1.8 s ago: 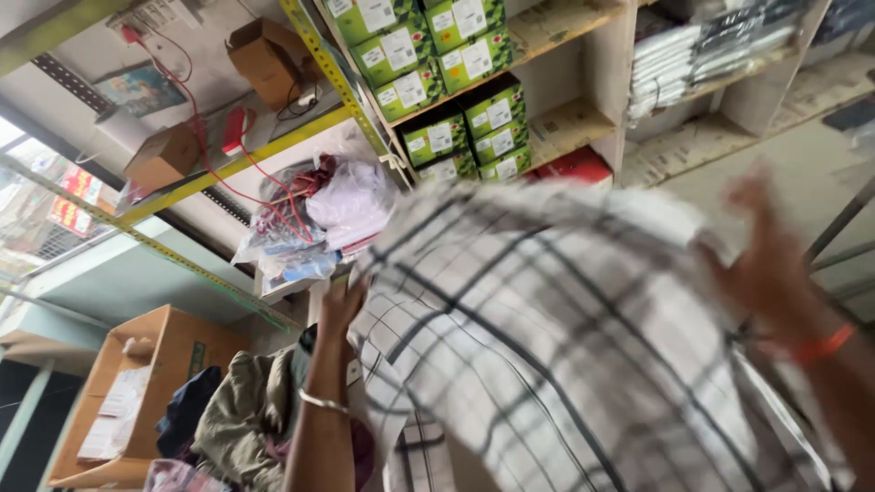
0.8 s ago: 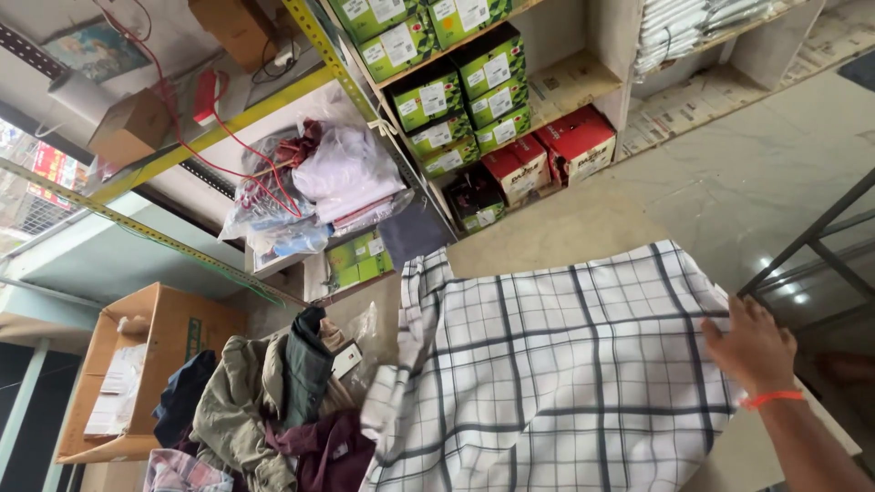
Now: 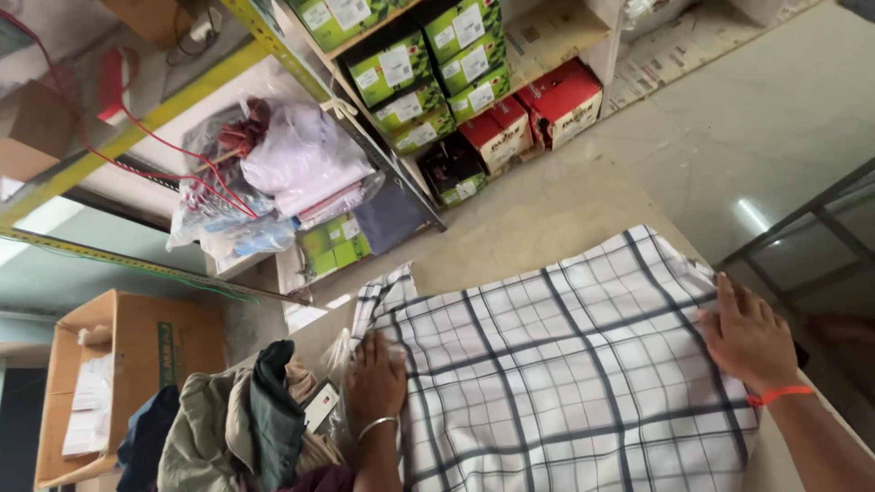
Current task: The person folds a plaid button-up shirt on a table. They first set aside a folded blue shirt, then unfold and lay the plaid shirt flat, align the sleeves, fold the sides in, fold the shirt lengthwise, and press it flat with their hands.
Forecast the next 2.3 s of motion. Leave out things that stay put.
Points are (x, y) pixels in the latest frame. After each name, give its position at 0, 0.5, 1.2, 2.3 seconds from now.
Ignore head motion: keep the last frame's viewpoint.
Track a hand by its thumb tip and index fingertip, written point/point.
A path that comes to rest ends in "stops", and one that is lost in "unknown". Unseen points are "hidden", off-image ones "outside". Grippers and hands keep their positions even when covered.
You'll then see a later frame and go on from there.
white plaid shirt: (561, 380) (545, 363) (531, 329) (557, 355)
left hand: (401, 355)/(381, 330) (386, 351)/(373, 333) (409, 283)/(384, 267) (600, 467)/(559, 404)
right hand: (703, 314)/(723, 275) (677, 241)/(681, 241) (608, 397)/(609, 347) (800, 374)/(828, 347)

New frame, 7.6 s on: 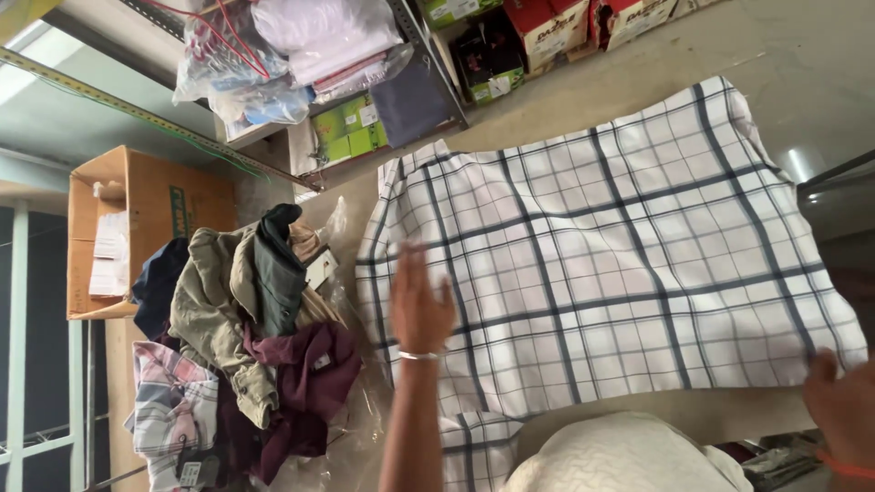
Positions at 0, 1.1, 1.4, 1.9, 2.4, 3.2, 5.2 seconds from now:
white plaid shirt: (595, 267) (576, 258) (585, 257) (586, 260) (584, 251) (583, 264) (583, 225)
left hand: (438, 275)/(416, 242) (457, 269)/(425, 246) (458, 267)/(425, 245) (434, 344)/(392, 327) (414, 409)/(391, 413) (381, 434)/(376, 420) (379, 269)/(380, 265)

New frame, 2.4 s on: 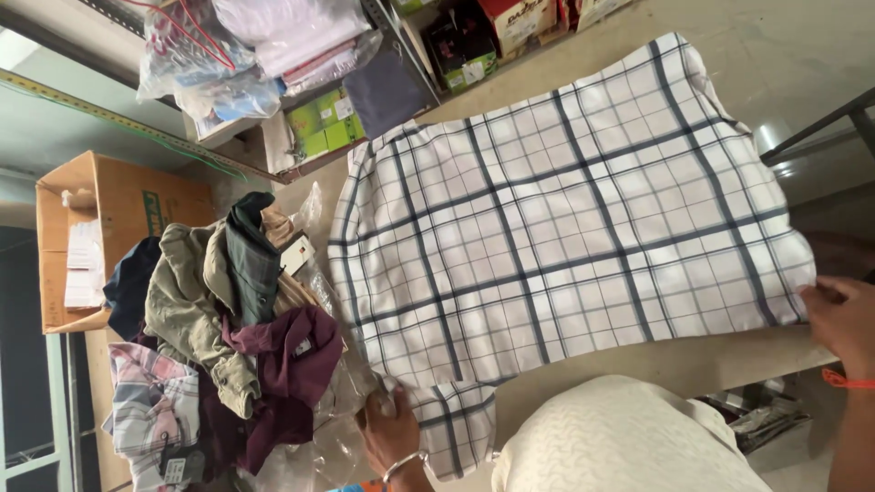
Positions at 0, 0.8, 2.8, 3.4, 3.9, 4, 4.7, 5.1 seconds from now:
white plaid shirt: (561, 225) (560, 238) (559, 200) (558, 199) (565, 188) (564, 197) (562, 194) (560, 201)
left hand: (399, 387)/(377, 394) (368, 417)/(363, 404) (359, 254)/(360, 250) (367, 253)/(366, 245) (407, 257)/(386, 254) (429, 260)/(401, 242) (487, 257)/(475, 242) (509, 248)/(478, 220)
right hand: (799, 293)/(809, 303) (797, 301)/(800, 299) (770, 211)/(776, 214) (773, 214)/(780, 221) (681, 225)/(710, 186) (652, 237)/(667, 196) (656, 227)/(675, 182) (715, 203)/(744, 166)

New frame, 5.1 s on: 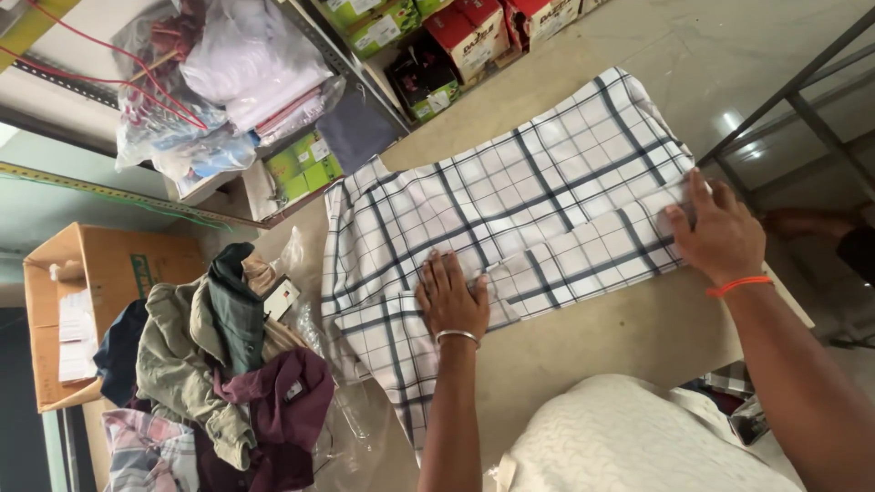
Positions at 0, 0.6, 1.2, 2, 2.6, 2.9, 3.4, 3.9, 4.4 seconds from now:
white plaid shirt: (526, 223) (535, 223) (524, 217) (535, 198) (532, 200) (533, 210) (546, 221) (549, 253) (551, 251)
left hand: (482, 276)/(448, 252) (458, 277)/(452, 261) (504, 265)/(501, 251) (540, 246)/(525, 215) (546, 247)/(519, 213) (546, 249)/(519, 216) (545, 259)/(521, 225) (554, 289)/(531, 249) (570, 264)/(544, 224)
right hand: (672, 210)/(694, 172) (739, 231)/(753, 215) (706, 225)/(723, 208) (655, 205)/(682, 173) (651, 208)/(672, 171) (718, 191)/(772, 175) (750, 234)/(785, 214) (742, 278)/(769, 260) (660, 275)/(679, 236)

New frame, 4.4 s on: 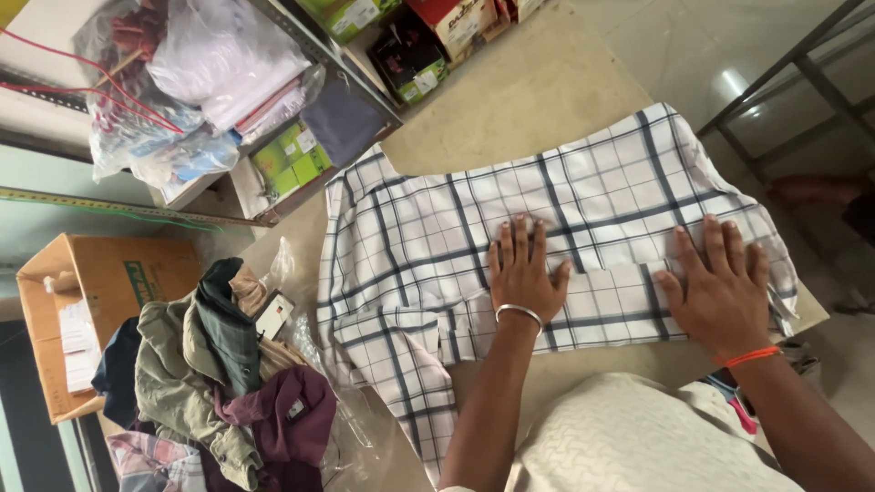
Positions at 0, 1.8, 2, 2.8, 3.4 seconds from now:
white plaid shirt: (547, 249) (538, 255) (535, 265) (536, 267) (531, 258)
left hand: (567, 262)/(539, 221) (402, 437)/(404, 436) (384, 444)/(390, 433) (468, 404)/(452, 371) (466, 383)/(450, 372)
right hand: (661, 273)/(680, 231) (677, 279)/(704, 242) (691, 276)/(731, 238) (513, 408)/(501, 383) (631, 415)/(571, 358)

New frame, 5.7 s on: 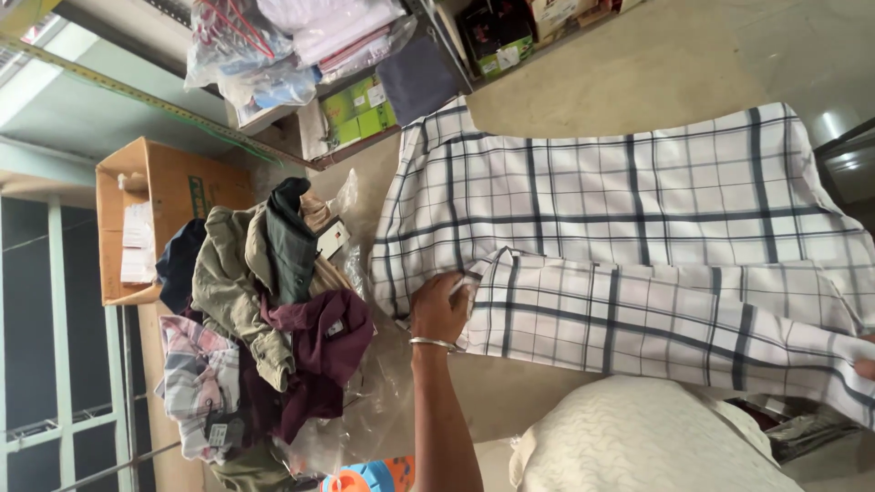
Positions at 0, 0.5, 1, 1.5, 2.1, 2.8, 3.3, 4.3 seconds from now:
white plaid shirt: (608, 239) (591, 237) (592, 240) (580, 240) (584, 242) (587, 214) (612, 191) (613, 206)
left hand: (468, 284)/(460, 273) (420, 265)/(420, 263) (431, 264)/(430, 263) (481, 264)/(443, 243) (464, 274)/(422, 260) (467, 218)/(432, 199) (490, 158)/(470, 129) (464, 179)/(446, 149)

